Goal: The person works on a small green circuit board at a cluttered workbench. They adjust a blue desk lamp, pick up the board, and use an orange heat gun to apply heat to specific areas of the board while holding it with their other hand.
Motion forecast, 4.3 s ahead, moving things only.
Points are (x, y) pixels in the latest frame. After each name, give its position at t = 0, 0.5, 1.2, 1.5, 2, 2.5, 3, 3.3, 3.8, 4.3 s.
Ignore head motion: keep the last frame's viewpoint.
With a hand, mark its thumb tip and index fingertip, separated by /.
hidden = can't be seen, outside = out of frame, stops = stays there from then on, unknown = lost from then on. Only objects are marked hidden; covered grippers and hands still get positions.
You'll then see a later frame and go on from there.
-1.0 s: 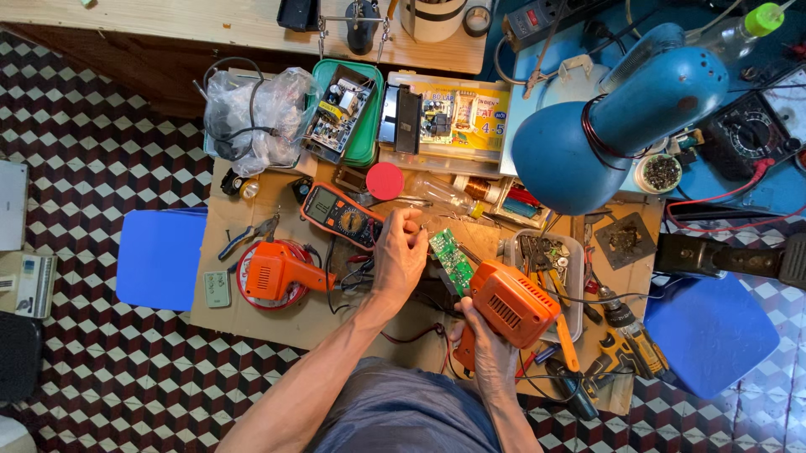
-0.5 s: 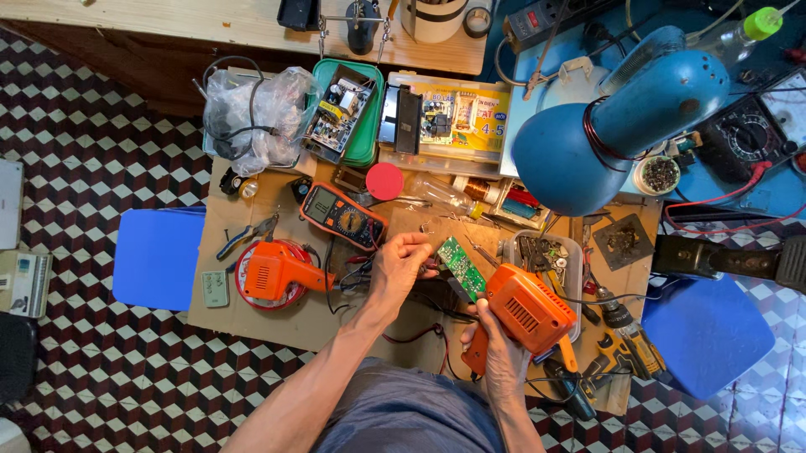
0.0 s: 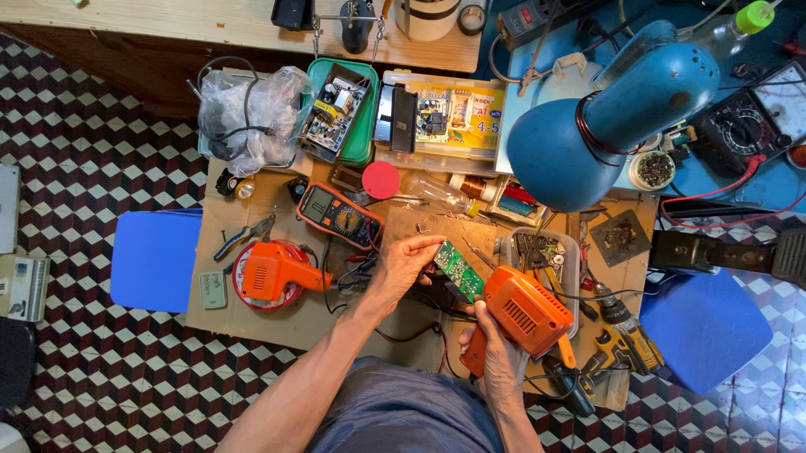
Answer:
orange soldering gun: (523, 312) (518, 313) (516, 313) (516, 314) (515, 313) (514, 311) (515, 311) (516, 311) (551, 336) (615, 357)
left hand: (436, 248)/(445, 241) (437, 243)/(443, 242) (440, 244)/(444, 243) (439, 244)/(444, 243) (439, 244)/(444, 244) (441, 243)/(445, 245) (440, 243)/(443, 246) (440, 242)/(439, 248) (424, 238)/(419, 240) (421, 234)/(416, 234)
right hand: (480, 308)/(482, 297) (475, 309)/(481, 298) (472, 310)/(477, 305) (471, 310)/(478, 304) (470, 309)/(477, 304) (470, 310)/(477, 304) (470, 310)/(478, 305) (471, 310)/(478, 305) (505, 321)/(502, 314) (606, 348)/(574, 348)

